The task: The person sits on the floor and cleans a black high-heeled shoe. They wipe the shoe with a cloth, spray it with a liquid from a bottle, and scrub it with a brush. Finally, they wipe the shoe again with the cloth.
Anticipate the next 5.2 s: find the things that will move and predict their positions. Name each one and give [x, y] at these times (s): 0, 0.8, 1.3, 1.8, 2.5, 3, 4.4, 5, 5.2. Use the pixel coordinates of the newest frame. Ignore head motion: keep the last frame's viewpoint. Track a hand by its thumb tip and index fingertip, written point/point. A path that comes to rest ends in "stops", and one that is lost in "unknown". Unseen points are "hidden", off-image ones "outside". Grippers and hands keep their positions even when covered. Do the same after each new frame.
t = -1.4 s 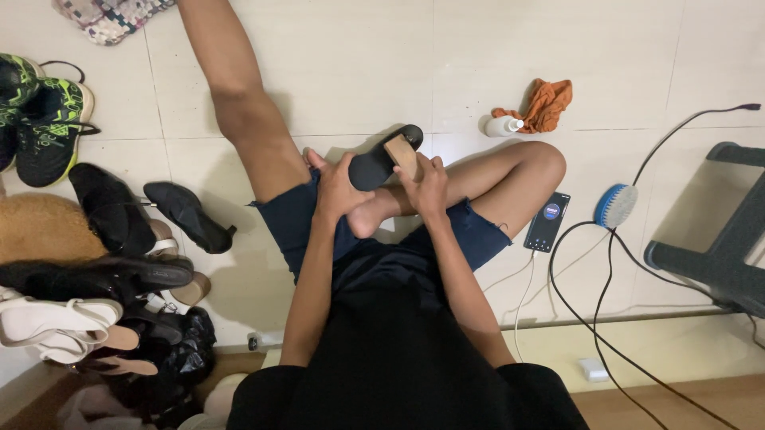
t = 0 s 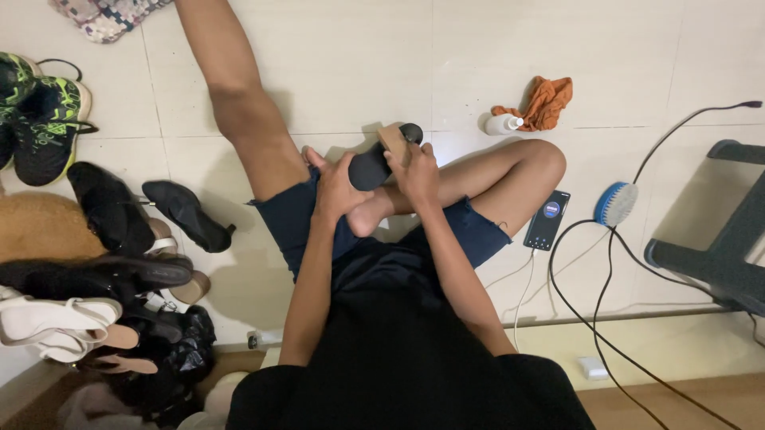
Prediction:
wooden shoe brush: [396, 145] [398, 144] [409, 164] [398, 147] [399, 147] [409, 160] [361, 120] stops
right hand: [385, 156]/[409, 148] [389, 159]/[414, 147] [401, 176]/[421, 165] [391, 162]/[408, 152] [396, 164]/[413, 154] [399, 175]/[428, 147] [430, 174]/[432, 162] [433, 171]/[445, 160] [423, 177]/[446, 163]

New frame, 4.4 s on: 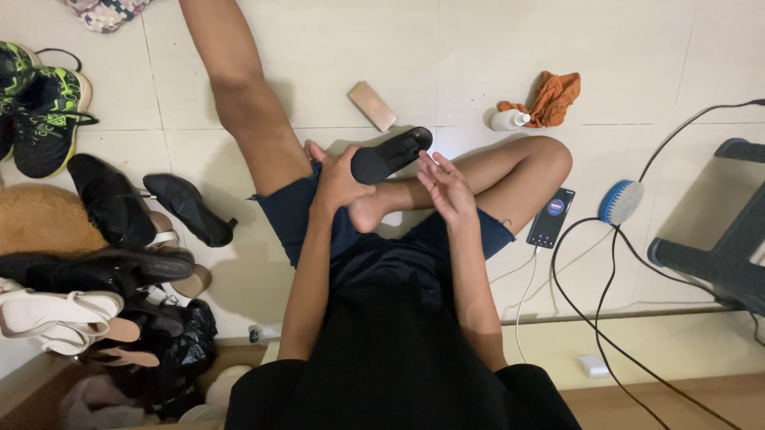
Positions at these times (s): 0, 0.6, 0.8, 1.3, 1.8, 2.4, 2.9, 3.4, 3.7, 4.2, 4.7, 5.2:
wooden shoe brush: [372, 106] [372, 106] [372, 106] [372, 106] [372, 106] [358, 91] [414, 154] [413, 157] [406, 143] [410, 151] [415, 160] [410, 148]
right hand: [434, 168]/[436, 156] [437, 166]/[450, 154] [427, 172]/[450, 157] [421, 172]/[442, 160] [378, 144]/[394, 123] [366, 117]/[367, 89] [406, 171]/[412, 155] [408, 169]/[410, 157] [399, 157]/[403, 145] [405, 164]/[409, 153] [410, 177]/[414, 164] [401, 165]/[424, 146]

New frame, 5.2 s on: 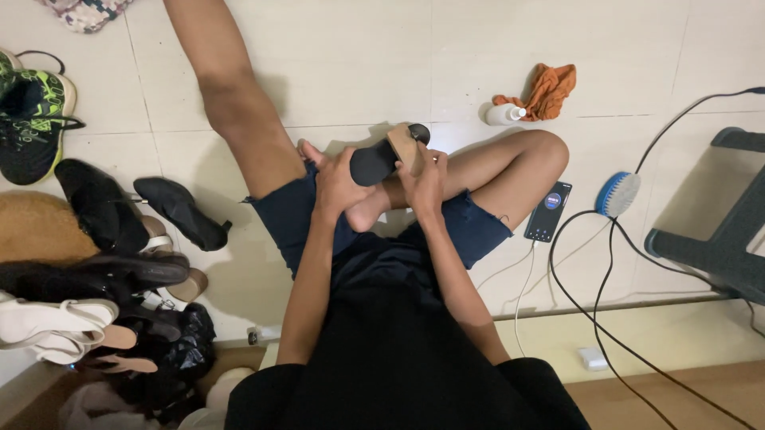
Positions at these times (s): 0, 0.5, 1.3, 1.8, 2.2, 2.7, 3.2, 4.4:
wooden shoe brush: [405, 146] [405, 146] [400, 145] [413, 161] [406, 150] [402, 144] [408, 153] [426, 166]
right hand: [397, 163]/[420, 144] [393, 160]/[419, 146] [393, 158]/[418, 143] [404, 172]/[429, 157] [396, 163]/[424, 149] [394, 159]/[421, 143] [398, 167]/[425, 152] [450, 163]/[412, 163]

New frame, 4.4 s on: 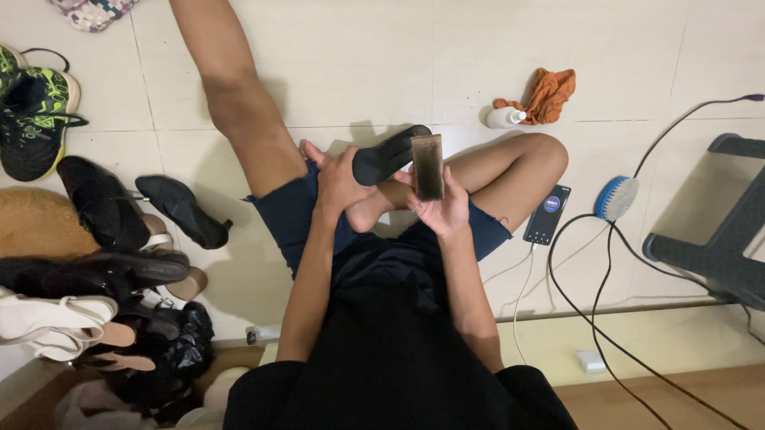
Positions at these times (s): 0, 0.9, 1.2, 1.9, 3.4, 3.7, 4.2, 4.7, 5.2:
wooden shoe brush: [428, 167] [404, 142] [413, 154] [408, 151] [411, 155] [412, 157] [415, 152] [410, 159] [406, 146]
right hand: [452, 164]/[414, 164] [396, 158]/[407, 145] [405, 169]/[415, 160] [402, 164]/[416, 146] [425, 141]/[445, 145] [426, 165]/[419, 143] [403, 154]/[435, 130] [402, 171]/[410, 146] [393, 161]/[422, 147]

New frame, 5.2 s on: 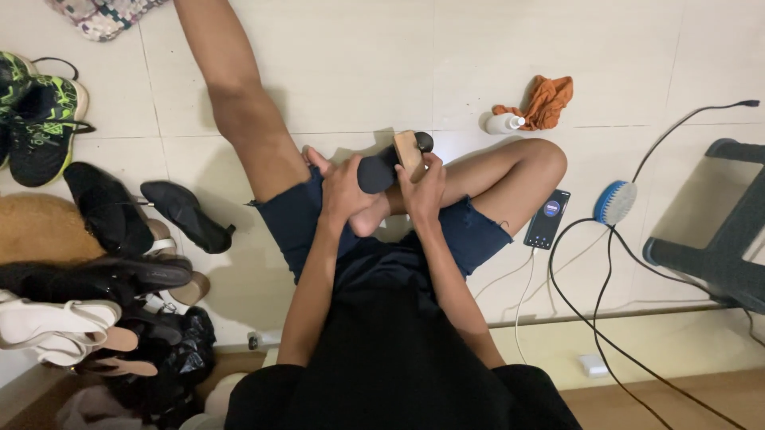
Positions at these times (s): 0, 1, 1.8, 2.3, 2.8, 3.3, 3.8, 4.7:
wooden shoe brush: [409, 153] [410, 154] [407, 151] [407, 151] [415, 165] [416, 166] [410, 151] [418, 167]
right hand: [396, 168]/[425, 154] [399, 168]/[422, 157] [398, 163]/[418, 156] [399, 161]/[418, 157] [404, 173]/[427, 166] [407, 176]/[428, 168] [401, 165]/[423, 156] [408, 178]/[431, 171]

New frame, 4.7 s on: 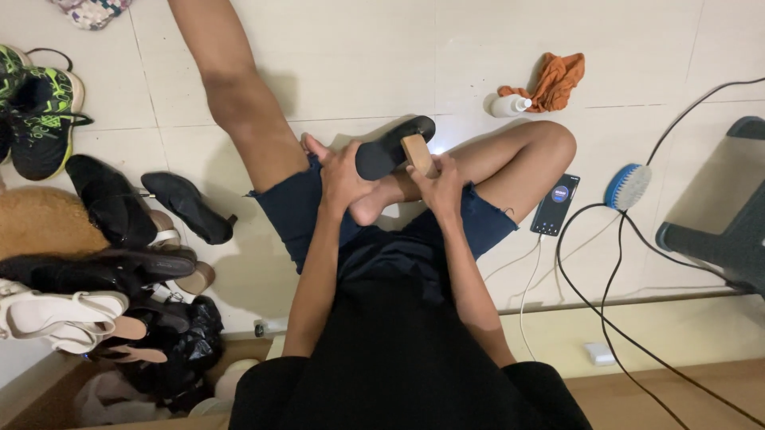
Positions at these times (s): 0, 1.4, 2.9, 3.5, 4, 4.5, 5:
wooden shoe brush: [420, 155] [414, 159] [405, 154] [409, 136] [410, 163] [405, 144] [410, 143]
right hand: [409, 166]/[433, 159] [404, 171]/[426, 162] [398, 167]/[418, 155] [397, 151]/[422, 142] [402, 174]/[419, 161] [397, 158]/[419, 144] [402, 159]/[426, 144]

